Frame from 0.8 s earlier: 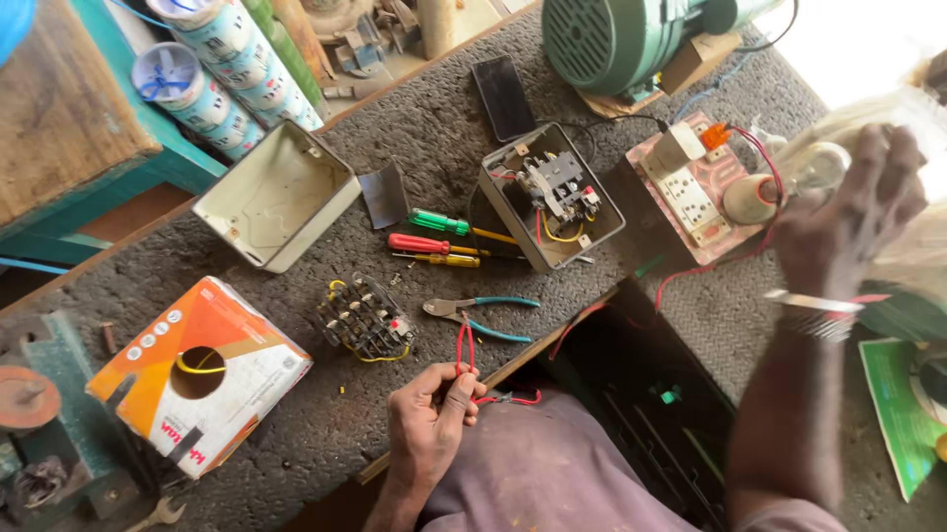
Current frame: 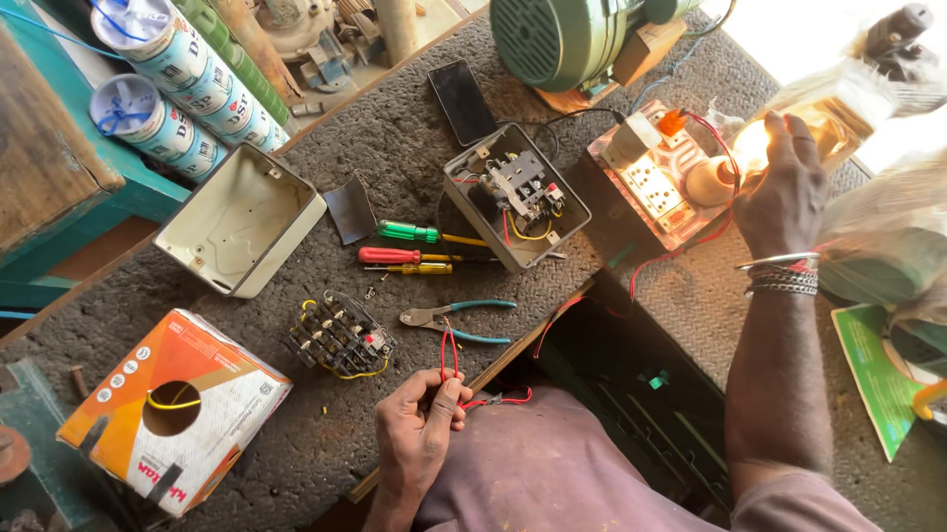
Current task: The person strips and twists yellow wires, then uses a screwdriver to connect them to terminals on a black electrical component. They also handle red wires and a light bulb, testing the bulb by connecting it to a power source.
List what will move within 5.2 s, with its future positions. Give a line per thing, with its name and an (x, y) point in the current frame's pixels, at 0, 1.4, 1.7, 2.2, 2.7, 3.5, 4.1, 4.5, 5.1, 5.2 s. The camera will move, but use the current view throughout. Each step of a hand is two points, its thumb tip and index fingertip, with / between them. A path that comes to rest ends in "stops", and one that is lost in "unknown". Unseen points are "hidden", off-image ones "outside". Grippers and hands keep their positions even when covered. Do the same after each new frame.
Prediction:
red test lead wires: (450, 369) (453, 358) (460, 357) (461, 361) stops
left hand: (454, 379)/(461, 377) (457, 367)/(463, 366) (465, 368)/(470, 366) (466, 373)/(471, 372) (467, 371)/(473, 371) (467, 371)/(473, 371) (470, 372)/(476, 371) stops
right hand: (753, 179)/(775, 124) (787, 175)/(782, 126) (782, 182)/(782, 129) (769, 162)/(778, 126) (778, 163)/(786, 124) (773, 158)/(780, 126) (772, 164)/(782, 134) (771, 166)/(786, 136) (756, 157)/(779, 131) (764, 167)/(781, 137)

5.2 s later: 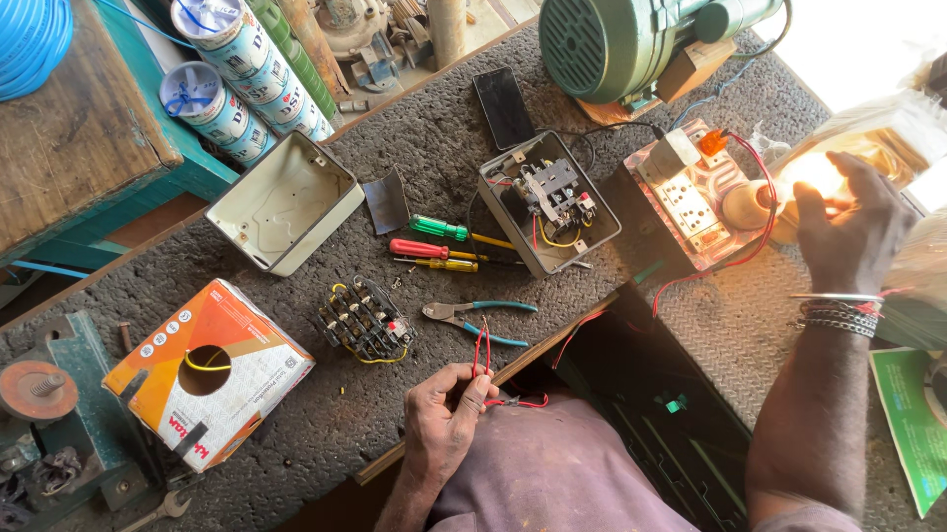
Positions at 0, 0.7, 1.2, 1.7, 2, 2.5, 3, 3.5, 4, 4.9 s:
red test lead wires: (482, 364) (482, 364) (479, 366) (485, 364) (481, 364) (453, 352) (452, 389) (394, 399) (360, 413) (381, 387)
left hand: (485, 377)/(490, 376) (485, 376)/(489, 374) (483, 377)/(487, 374) (487, 375)/(489, 374) (484, 375)/(488, 374) (459, 365)/(464, 364) (398, 382)/(396, 365) (371, 402)/(374, 400) (326, 415)/(334, 407) (349, 390)/(354, 381)
right hand: (807, 197)/(829, 167) (795, 189)/(830, 155) (803, 209)/(828, 180) (793, 202)/(832, 165) (837, 198)/(872, 157) (473, 381)/(465, 370) (496, 316)/(489, 322) (442, 391)/(448, 388) (407, 419)/(410, 417) (420, 373)/(415, 367)

